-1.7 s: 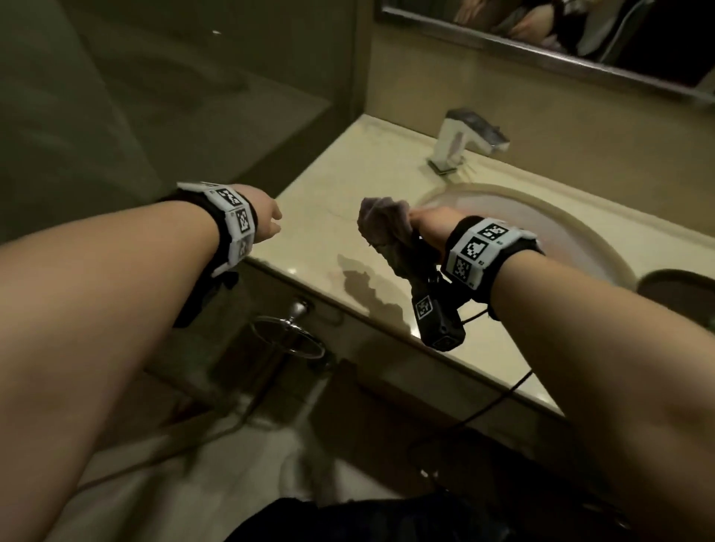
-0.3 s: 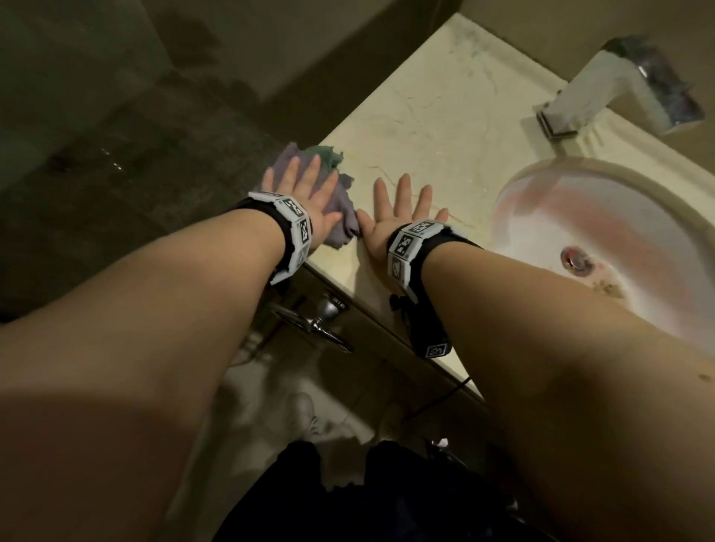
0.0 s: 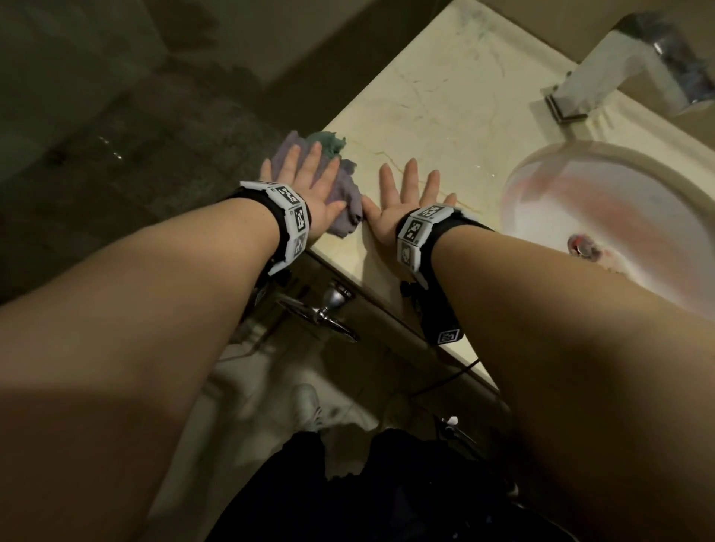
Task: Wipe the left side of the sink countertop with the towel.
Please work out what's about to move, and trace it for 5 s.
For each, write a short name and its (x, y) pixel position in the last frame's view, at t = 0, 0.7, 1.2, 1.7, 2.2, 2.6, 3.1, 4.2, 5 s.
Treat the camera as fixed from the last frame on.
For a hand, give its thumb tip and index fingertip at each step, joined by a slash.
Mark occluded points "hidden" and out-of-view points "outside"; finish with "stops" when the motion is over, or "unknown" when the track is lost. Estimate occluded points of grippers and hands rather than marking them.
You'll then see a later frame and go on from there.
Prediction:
purple and green towel: (320, 179) (312, 196) (323, 181) (313, 211) (327, 169) (320, 190) (297, 212) (319, 193) (315, 194)
left hand: (343, 197)/(334, 155) (330, 216)/(319, 169) (339, 196)/(328, 152) (326, 234)/(316, 184) (347, 187)/(336, 143) (332, 201)/(319, 156) (304, 223)/(280, 177) (324, 202)/(306, 152) (316, 202)/(294, 152)
right hand: (360, 199)/(384, 171) (376, 210)/(387, 181) (373, 207)/(385, 179) (373, 211)/(385, 178) (374, 207)/(385, 174) (377, 218)/(384, 179) (377, 216)/(389, 178) (374, 203)/(386, 173) (374, 203)/(384, 172)

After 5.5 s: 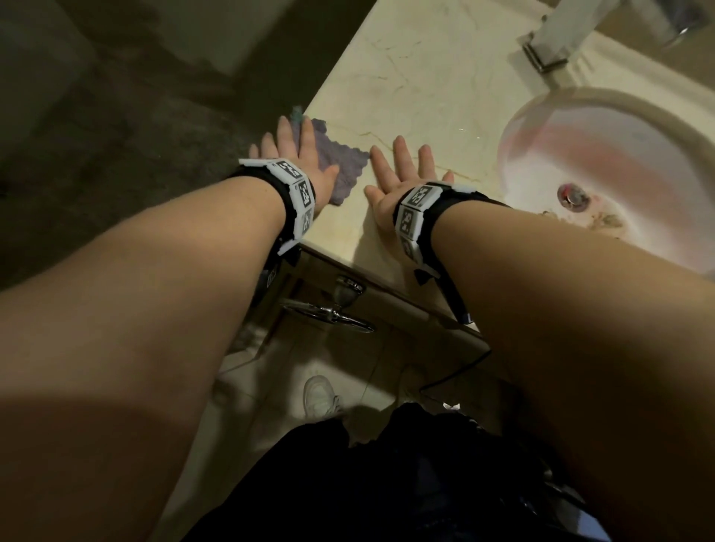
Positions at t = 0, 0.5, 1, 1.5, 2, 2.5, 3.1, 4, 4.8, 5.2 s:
purple and green towel: (328, 155) (309, 190) (318, 174) (327, 157) (302, 205) (262, 130) outside outside outside outside
left hand: (332, 168)/(303, 117) (326, 206)/(300, 154) (329, 190)/(302, 140) (339, 174)/(313, 123) (306, 224)/(284, 165) (244, 126)/(232, 124) outside (459, 4)/outside (465, 8)/outside outside
right hand: (369, 186)/(373, 151) (367, 185)/(373, 153) (369, 185)/(374, 152) (365, 187)/(372, 153) (366, 192)/(374, 152) (411, 160)/(429, 116) (524, 36)/outside (477, 32)/outside (470, 27)/(491, 3) (459, 22)/(493, 6)

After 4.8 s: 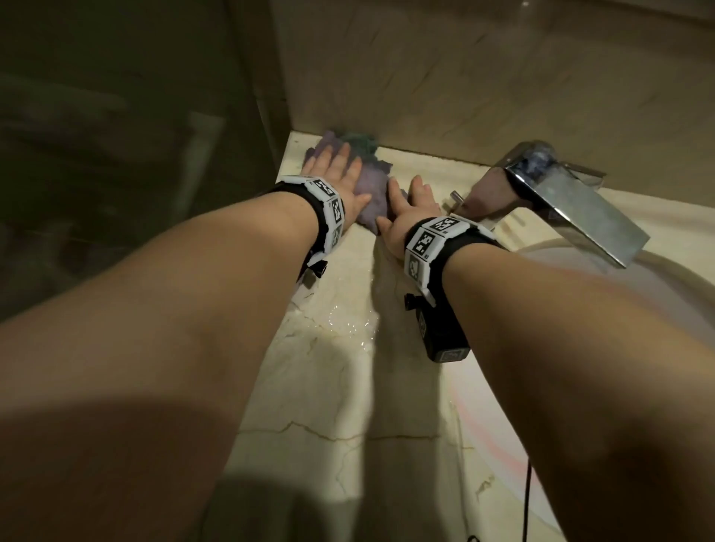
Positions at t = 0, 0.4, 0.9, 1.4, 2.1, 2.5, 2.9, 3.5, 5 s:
purple and green towel: (357, 177) (316, 169) (334, 192) (334, 167) (319, 210) (357, 189) (364, 174) (309, 197) (310, 208)
left hand: (365, 194)/(352, 154) (302, 183)/(284, 150) (329, 210)/(335, 170) (325, 178)/(320, 139) (316, 229)/(310, 185) (361, 211)/(362, 169) (365, 190)/(364, 148) (283, 237)/(298, 175) (301, 229)/(297, 182)
right hand: (376, 218)/(393, 178) (363, 219)/(396, 181) (370, 225)/(397, 182) (371, 225)/(397, 181) (366, 230)/(400, 182) (369, 231)/(405, 182) (363, 236)/(404, 182) stops

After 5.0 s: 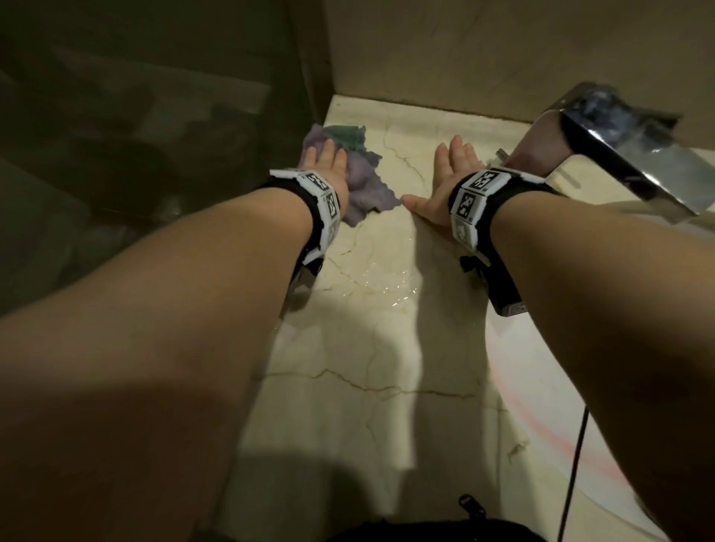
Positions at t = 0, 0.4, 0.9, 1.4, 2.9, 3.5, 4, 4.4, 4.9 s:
purple and green towel: (350, 171) (379, 131) (375, 173) (414, 132) (416, 133) (368, 144) (371, 129) (363, 156) (359, 156)
left hand: (341, 192)/(338, 146) (367, 152)/(364, 103) (380, 196)/(374, 153) (401, 172)/(411, 112) (412, 164)/(422, 116) (359, 171)/(365, 122) (353, 159)/(361, 107) (354, 176)/(351, 138) (334, 163)/(319, 136)
right hand: (400, 197)/(441, 145) (402, 196)/(442, 144) (403, 195)/(441, 144) (397, 196)/(440, 145) (398, 199)/(446, 141) (395, 200)/(443, 143) (398, 199)/(444, 142) (396, 201)/(444, 142) (427, 183)/(436, 155)

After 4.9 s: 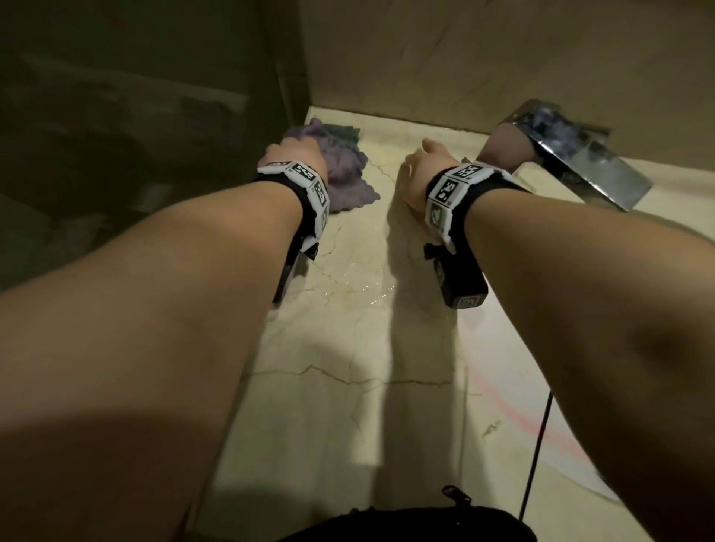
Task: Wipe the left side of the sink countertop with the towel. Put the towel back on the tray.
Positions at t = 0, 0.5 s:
purple and green towel: (336, 163) (362, 143)
left hand: (313, 169)/(298, 145) (328, 108)/(332, 104)
right hand: (400, 189)/(407, 163) (396, 137)/(394, 120)

